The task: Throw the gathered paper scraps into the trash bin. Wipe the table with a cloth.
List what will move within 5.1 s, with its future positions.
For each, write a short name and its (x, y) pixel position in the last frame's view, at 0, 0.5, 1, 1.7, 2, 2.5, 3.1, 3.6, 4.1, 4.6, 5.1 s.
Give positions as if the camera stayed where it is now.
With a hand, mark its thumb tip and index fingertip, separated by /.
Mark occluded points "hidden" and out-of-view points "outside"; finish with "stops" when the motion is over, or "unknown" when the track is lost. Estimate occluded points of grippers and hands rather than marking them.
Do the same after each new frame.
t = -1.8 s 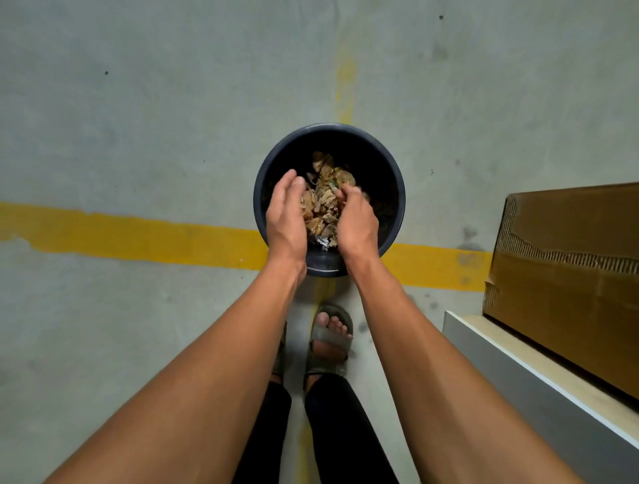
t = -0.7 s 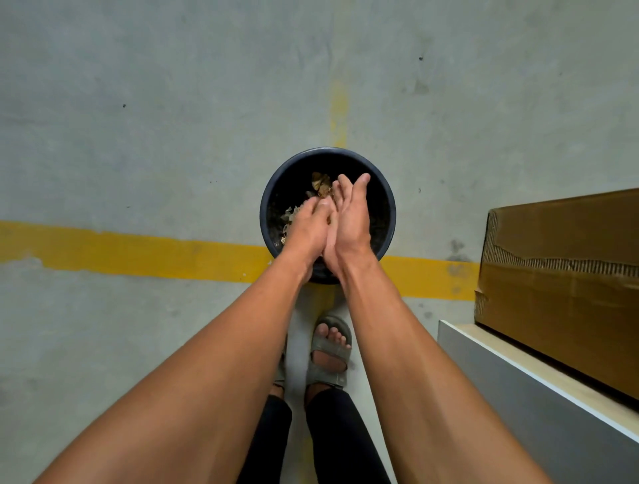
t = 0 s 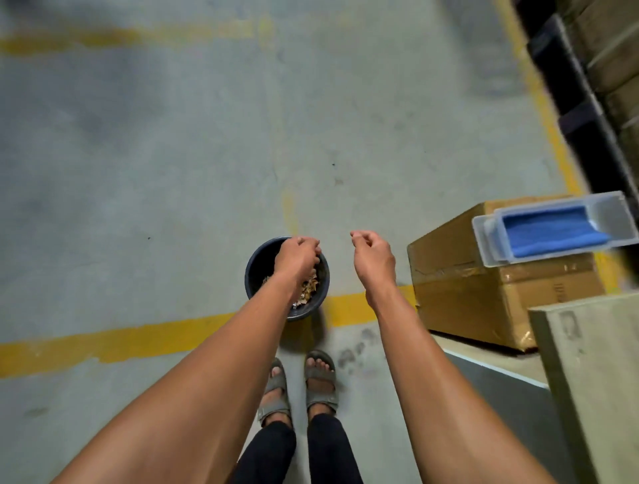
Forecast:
blue folded cloth: (552, 231) (552, 231) (552, 231) (540, 249) (551, 239) outside outside outside outside outside outside
left hand: (315, 241)/(321, 246) (520, 221)/(527, 232) (582, 229)/(580, 232) (587, 232)/(601, 236) (618, 231)/(618, 229) outside outside outside outside outside outside
right hand: (357, 234)/(350, 235) (598, 235)/(583, 249) outside outside outside outside outside outside outside outside outside

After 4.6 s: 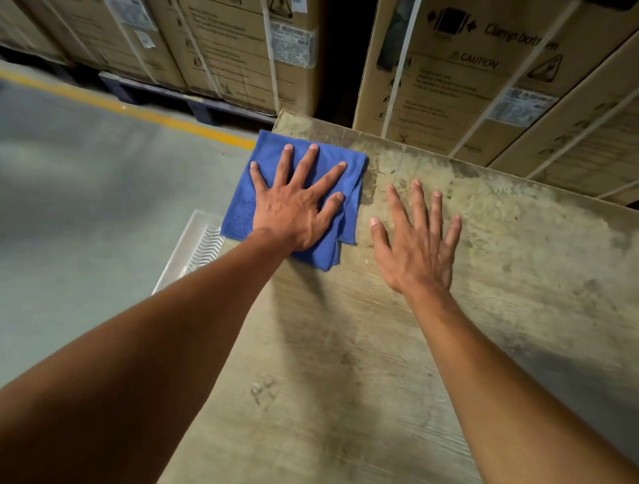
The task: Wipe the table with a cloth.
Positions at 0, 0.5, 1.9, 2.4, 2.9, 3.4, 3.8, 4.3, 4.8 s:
blue folded cloth: (296, 198) (292, 212) (291, 248) (310, 167) (290, 219) (296, 191) (309, 231) (330, 232) (363, 177)
left hand: (338, 190)/(337, 157) (326, 202)/(319, 169) (330, 247)/(325, 208) (347, 166)/(341, 134) (330, 217)/(324, 179) (335, 191)/(331, 156) (356, 231)/(350, 191) (384, 248)/(383, 204) (412, 181)/(406, 148)
right hand: (379, 218)/(399, 185) (396, 221)/(412, 191) (401, 249)/(429, 218) (398, 247)/(429, 216) (398, 245)/(430, 214) (399, 246)/(430, 216) (408, 247)/(432, 216) (413, 250)/(431, 216) (416, 250)/(433, 216)

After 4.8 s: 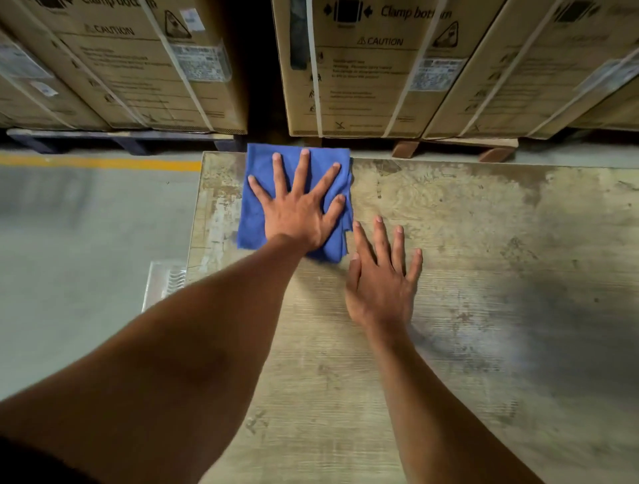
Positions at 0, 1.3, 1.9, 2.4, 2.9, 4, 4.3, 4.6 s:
blue folded cloth: (297, 201) (272, 296) (277, 194) (243, 285) (233, 215) (246, 307) (268, 211) (272, 205)
left hand: (341, 194)/(329, 162) (326, 297)/(308, 254) (325, 186)/(305, 154) (293, 282)/(277, 239) (277, 205)/(255, 171) (297, 299)/(277, 259) (311, 199)/(296, 168) (315, 199)/(305, 168)
right hand: (360, 255)/(366, 221) (351, 256)/(365, 223) stops

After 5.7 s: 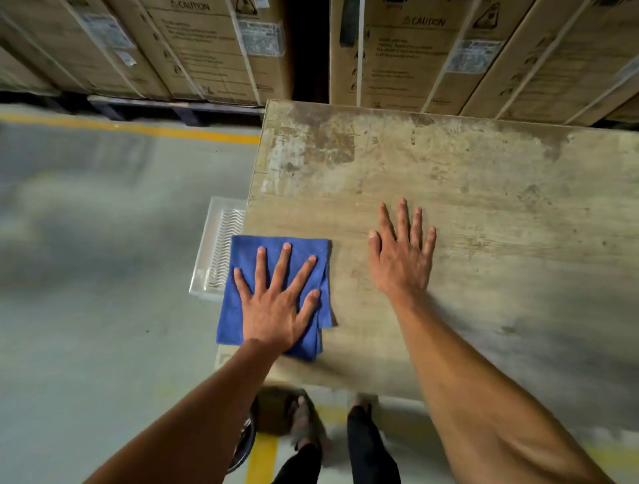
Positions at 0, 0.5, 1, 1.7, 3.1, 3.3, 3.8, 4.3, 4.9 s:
blue folded cloth: (277, 294) (287, 218) (264, 309) (280, 201) (259, 336) (266, 305) (272, 320) (319, 256) (315, 340)
left hand: (314, 291)/(307, 256) (323, 212)/(314, 183) (300, 302)/(290, 267) (312, 194)/(302, 167) (297, 337)/(291, 299) (303, 307)/(299, 270) (313, 323)/(307, 286) (359, 253)/(349, 220) (357, 335)/(345, 297)
right hand: (376, 233)/(390, 205) (369, 269)/(385, 238) (367, 268)/(385, 238) (368, 268)/(386, 237) (364, 269)/(384, 240) (363, 269)/(384, 240) (363, 271)/(384, 240) (377, 297)/(383, 263) (381, 296)/(388, 262)

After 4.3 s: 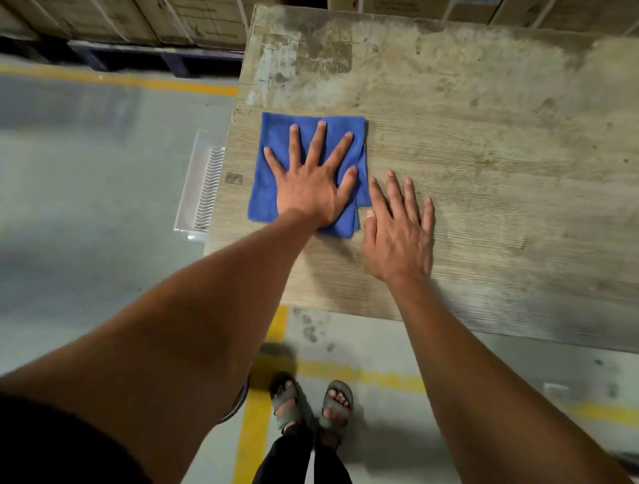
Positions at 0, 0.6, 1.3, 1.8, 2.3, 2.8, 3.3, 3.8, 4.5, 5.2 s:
blue folded cloth: (310, 172) (304, 259) (308, 238) (333, 118) (319, 172) (326, 124) (307, 193) (298, 114) (273, 151) (289, 76)
left hand: (354, 165)/(344, 132) (350, 254)/(338, 214) (355, 235)/(344, 197) (378, 112)/(366, 82) (362, 174)/(354, 136) (371, 117)/(361, 85) (351, 195)/(342, 157) (342, 107)/(331, 77) (316, 144)/(301, 112) (334, 69)/(320, 44)
right hand: (373, 214)/(380, 177) (378, 212)/(386, 177) (376, 213)/(383, 178) (390, 159)/(405, 126) stops

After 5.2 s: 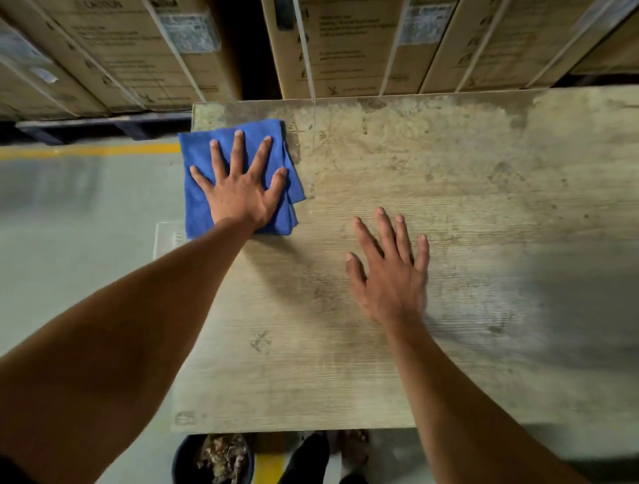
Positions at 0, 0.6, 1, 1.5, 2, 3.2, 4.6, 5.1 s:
blue folded cloth: (239, 180) (288, 192) (282, 143) (237, 145) (314, 218) (362, 130) (400, 217) (386, 190)
left hand: (283, 168)/(266, 141) (335, 184)/(317, 150) (325, 132)/(306, 105) (275, 127)/(251, 104) (353, 204)/(340, 172) (403, 110)/(383, 88) (449, 206)/(432, 171) (434, 180)/(413, 149)
right hand: (353, 253)/(365, 217) (365, 196)/(378, 158) (365, 195)/(379, 157) (366, 195)/(380, 158) (383, 188)/(390, 156) (465, 195)/(478, 162) (468, 195)/(478, 162) (461, 196)/(477, 162)

